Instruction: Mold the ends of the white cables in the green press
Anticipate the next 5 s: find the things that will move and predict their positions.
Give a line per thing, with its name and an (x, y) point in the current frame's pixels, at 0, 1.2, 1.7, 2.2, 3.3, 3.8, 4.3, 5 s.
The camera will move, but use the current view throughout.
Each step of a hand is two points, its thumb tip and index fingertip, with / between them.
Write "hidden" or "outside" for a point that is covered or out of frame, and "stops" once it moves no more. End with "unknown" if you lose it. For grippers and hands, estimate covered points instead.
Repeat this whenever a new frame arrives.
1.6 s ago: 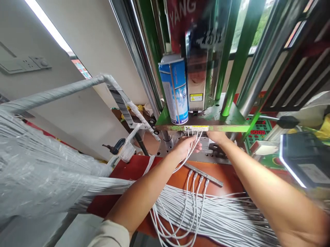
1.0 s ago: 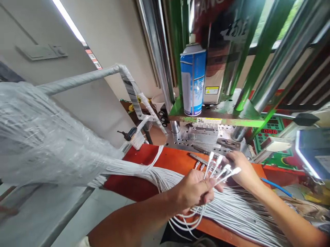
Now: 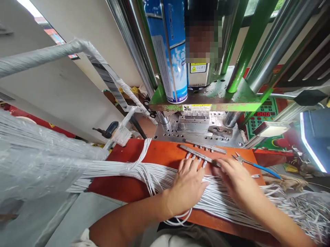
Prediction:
bunch of four white cables: (192, 166) (196, 125) (194, 129) (194, 135) (191, 135) stops
left hand: (209, 184)/(205, 176) (204, 129)/(200, 136) (201, 127)/(202, 123) (192, 123)/(196, 118) (155, 192)/(154, 169) (134, 193)/(147, 177) (161, 200)/(171, 191) (184, 165)/(179, 170)
right hand: (223, 172)/(217, 163) (207, 104)/(206, 110) unknown

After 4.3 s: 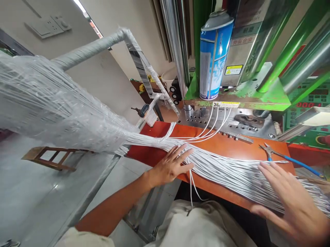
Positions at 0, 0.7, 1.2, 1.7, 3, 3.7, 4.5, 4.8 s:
metal connector jig bar: (236, 137) (236, 137) (236, 137) (236, 137) (229, 141) stops
bunch of four white cables: hidden (210, 150) (227, 216) (226, 169) (220, 145) (222, 144) stops
left hand: (183, 172)/(192, 166) (205, 148)/(200, 151) (219, 223)/(210, 214) (236, 178)/(232, 188) (233, 144)/(225, 149) (233, 145)/(226, 149) (231, 141)/(225, 147) (231, 141)/(226, 147)
right hand: (246, 191)/(250, 161) (210, 151)/(209, 157) unknown

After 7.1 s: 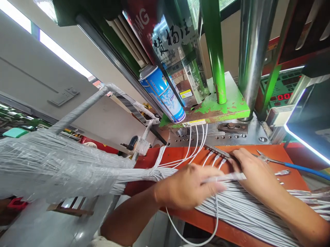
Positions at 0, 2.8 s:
metal connector jig bar: (221, 154) (212, 165)
bunch of four white cables: (197, 139) (197, 131)
bunch of four white cables: (212, 163) (201, 180)
left hand: (222, 184)/(230, 187) (199, 121)/(204, 131)
right hand: (231, 158)/(232, 161) (213, 107)/(214, 108)

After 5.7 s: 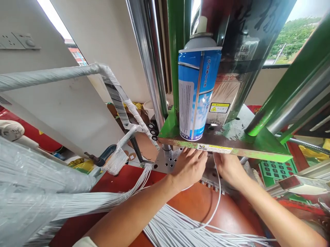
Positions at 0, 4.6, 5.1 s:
bunch of four white cables: (209, 166) hidden (190, 167)

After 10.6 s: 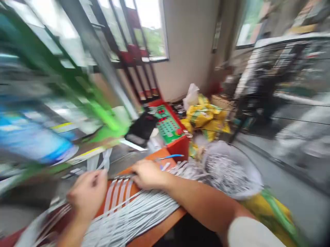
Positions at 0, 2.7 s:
metal connector jig bar: (123, 177) (84, 208)
left hand: (107, 173)/(107, 176) (52, 245)/outside

